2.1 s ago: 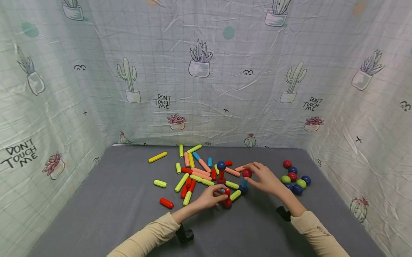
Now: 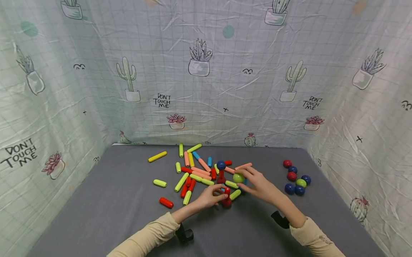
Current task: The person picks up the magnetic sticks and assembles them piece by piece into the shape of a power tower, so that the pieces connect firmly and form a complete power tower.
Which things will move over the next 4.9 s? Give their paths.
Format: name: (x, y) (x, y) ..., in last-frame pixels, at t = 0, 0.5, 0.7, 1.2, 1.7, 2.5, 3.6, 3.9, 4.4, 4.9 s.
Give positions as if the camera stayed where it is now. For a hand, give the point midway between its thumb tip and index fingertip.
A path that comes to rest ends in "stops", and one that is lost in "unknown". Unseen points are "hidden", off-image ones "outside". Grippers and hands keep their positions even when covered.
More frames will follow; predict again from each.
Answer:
green magnetic ball: (239, 178) (228, 186) stops
long pink magnetic stick: (243, 166) (243, 166) (243, 166) (243, 166) (241, 168) (250, 157) (232, 175) stops
right hand: (235, 181) (226, 189) (228, 184) (248, 162) (245, 168) (248, 158) (230, 175) (228, 173) (221, 167) (228, 159)

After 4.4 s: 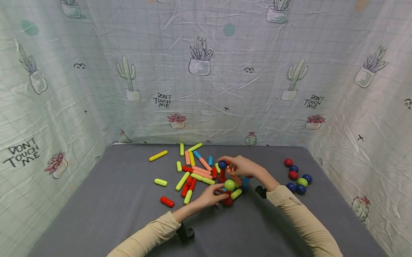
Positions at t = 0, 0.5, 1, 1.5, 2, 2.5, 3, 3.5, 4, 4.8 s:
long pink magnetic stick: (233, 171) (233, 171) (236, 171) (239, 169) (247, 161) (245, 158) (239, 184) stops
left hand: (227, 191) (227, 192) (227, 191) (228, 191) (228, 191) (228, 190) (228, 191) (228, 191) (225, 192) (202, 201)
right hand: (222, 167) (229, 159) (234, 170) (241, 172) (248, 165) (243, 162) (237, 185) (235, 186) (236, 184) (244, 173)

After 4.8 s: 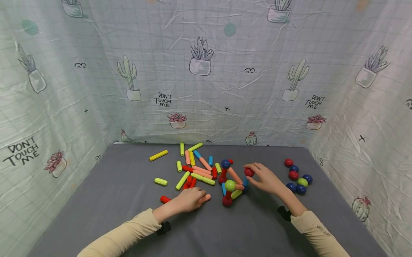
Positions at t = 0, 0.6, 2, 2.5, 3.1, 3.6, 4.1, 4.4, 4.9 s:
long pink magnetic stick: (204, 198) (216, 182) (225, 183) stops
long red magnetic stick: (188, 183) (188, 183) (188, 183) (188, 183) (187, 187) (186, 189) (208, 162) (228, 161) (234, 165)
left hand: (202, 202) (217, 182) (224, 186) (225, 186) (194, 180) (188, 178) (209, 163) (229, 163) (234, 167)

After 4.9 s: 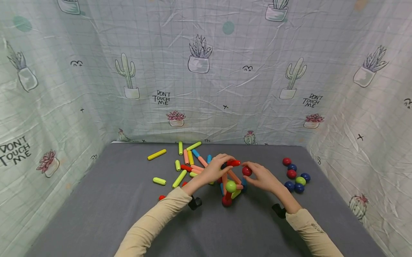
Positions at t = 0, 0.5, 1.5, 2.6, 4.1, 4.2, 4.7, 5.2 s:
long red magnetic stick: (233, 163) (239, 169) stops
short lime magnetic stick: hidden hidden (209, 181) (211, 179) (226, 175) stops
left hand: (233, 165) (236, 170) (206, 179) (207, 178) (226, 176) (228, 178) (225, 180) (197, 176)

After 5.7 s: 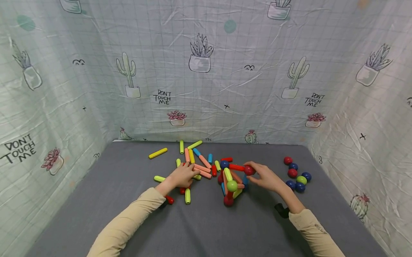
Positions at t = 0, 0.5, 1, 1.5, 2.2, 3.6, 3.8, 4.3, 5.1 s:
red magnetic ball: (249, 170) (249, 170) (249, 170) (248, 170) (249, 172) (246, 179) stops
green magnetic ball: (232, 186) (232, 186) (232, 186) (232, 186) (232, 186) (220, 179) stops
long pink magnetic stick: (241, 186) (241, 186) (241, 186) (241, 186) (241, 186) (232, 187) stops
short lime magnetic stick: (197, 176) (205, 175) (230, 175) (237, 176) (239, 178) (233, 179) stops
left hand: (195, 178) (202, 174) (228, 173) (238, 177) (241, 180) (213, 179) (207, 173) (214, 172) (211, 171)
right hand: (244, 173) (244, 173) (244, 173) (244, 173) (244, 174) (239, 180) stops

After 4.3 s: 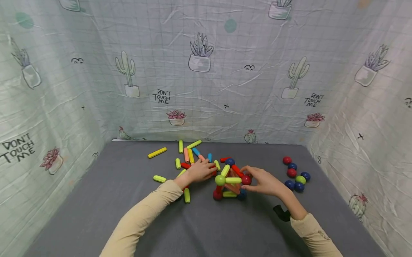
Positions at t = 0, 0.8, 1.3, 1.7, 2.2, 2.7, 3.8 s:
short red magnetic stick: (214, 173) (213, 172) (212, 162) (210, 149) (231, 149) (232, 152) (232, 152)
left hand: (214, 173) (212, 172) (211, 164) (211, 149) (231, 149) (228, 149) (216, 168)

